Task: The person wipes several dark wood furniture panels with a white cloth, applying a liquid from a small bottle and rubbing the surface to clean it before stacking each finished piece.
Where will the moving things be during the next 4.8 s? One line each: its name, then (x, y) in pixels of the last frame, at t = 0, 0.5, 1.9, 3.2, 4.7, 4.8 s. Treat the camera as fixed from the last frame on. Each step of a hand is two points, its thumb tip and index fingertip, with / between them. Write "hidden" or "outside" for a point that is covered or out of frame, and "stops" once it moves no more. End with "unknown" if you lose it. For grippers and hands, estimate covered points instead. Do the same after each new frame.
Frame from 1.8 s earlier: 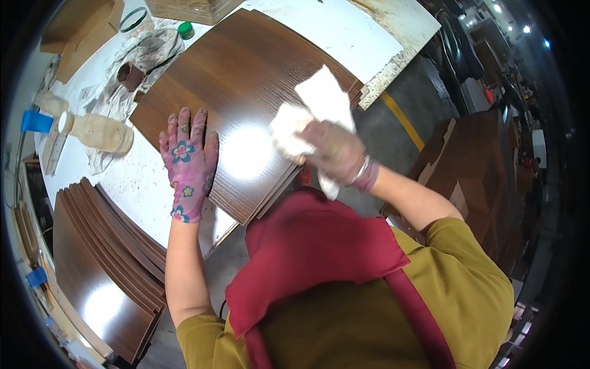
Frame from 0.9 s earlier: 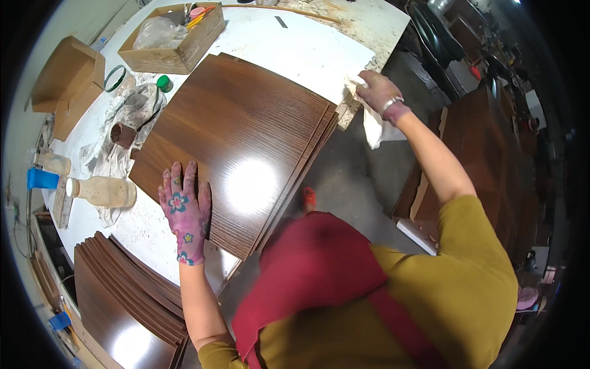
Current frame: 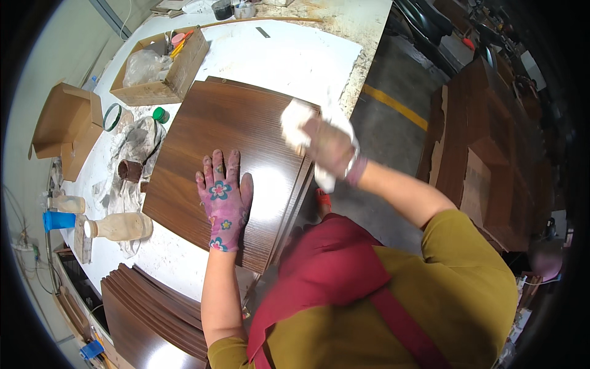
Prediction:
white wiping cloth: (312, 131) (352, 106) (257, 116) (175, 169) (279, 143) (255, 175)
right hand: (307, 137)/(305, 121) (330, 80)/(327, 63) (217, 107)/(216, 99) (162, 219)/(158, 212) (261, 179)/(252, 169) (256, 224)/(243, 214)

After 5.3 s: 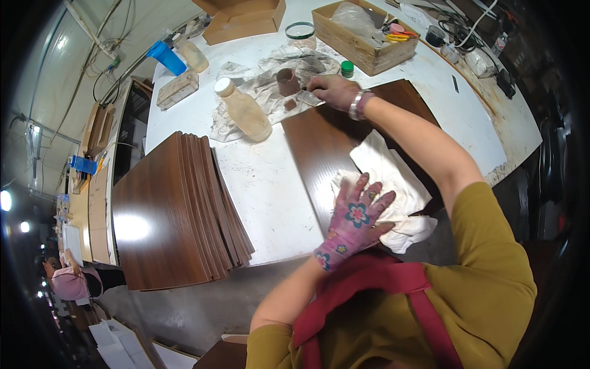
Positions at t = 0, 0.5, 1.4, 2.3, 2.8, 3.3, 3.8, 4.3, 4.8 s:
white wiping cloth: (387, 189) (387, 189) (387, 189) (387, 189) (387, 189) (387, 189) (401, 148) (316, 161) (432, 131)
dark wood panel: (355, 152) (355, 152) (355, 152) (355, 152) (355, 152) (355, 152) (362, 170) (375, 167) (370, 162)
small brown block: (289, 104) (343, 112) (427, 134) (439, 138) (447, 140) (306, 92) (303, 101) (303, 101) hidden
left hand: (391, 224)/(393, 193) (384, 224)/(383, 196) (371, 101)/(357, 88) (374, 99)/(361, 94) (355, 89)/(347, 73) (271, 208)/(271, 199) (305, 178)/(298, 169) (342, 237)/(334, 232) (334, 235)/(327, 240)
right hand: (316, 92)/(313, 89) (286, 104)/(285, 100) (432, 132)/(433, 131) (406, 93)/(409, 95) (453, 148)/(448, 146) (317, 105)/(312, 78) (404, 165)/(399, 140) (305, 175)/(302, 155) (429, 122)/(434, 114)

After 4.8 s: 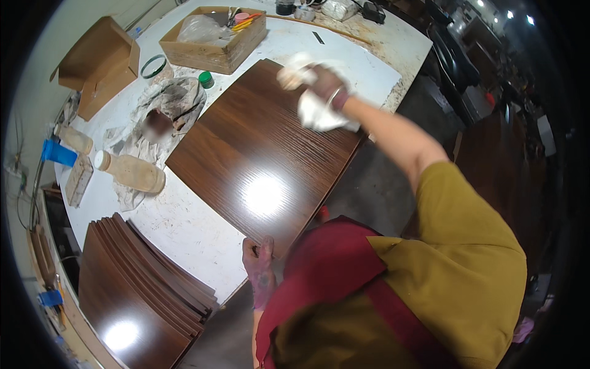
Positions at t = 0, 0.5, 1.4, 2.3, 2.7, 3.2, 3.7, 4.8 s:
white wiping cloth: (310, 90) (311, 149) (362, 78) (311, 150) (352, 119) (255, 179) (262, 84) (297, 81)
dark wood panel: (264, 152) (225, 173) (270, 126) (275, 147) stops
left hand: (267, 236)/(266, 244) (188, 272)/(174, 248) (335, 176)/(332, 148) (219, 153)/(207, 137) (223, 156)/(210, 138) (193, 136)/(183, 132) (197, 138)/(190, 133) (261, 81)/(243, 74)
right hand: (302, 84)/(305, 75) (300, 149)/(290, 131) (348, 66)/(339, 66) (329, 173)/(312, 163) (360, 126)/(358, 114) (257, 187)/(241, 182) (259, 78)/(252, 73) (291, 80)/(283, 74)

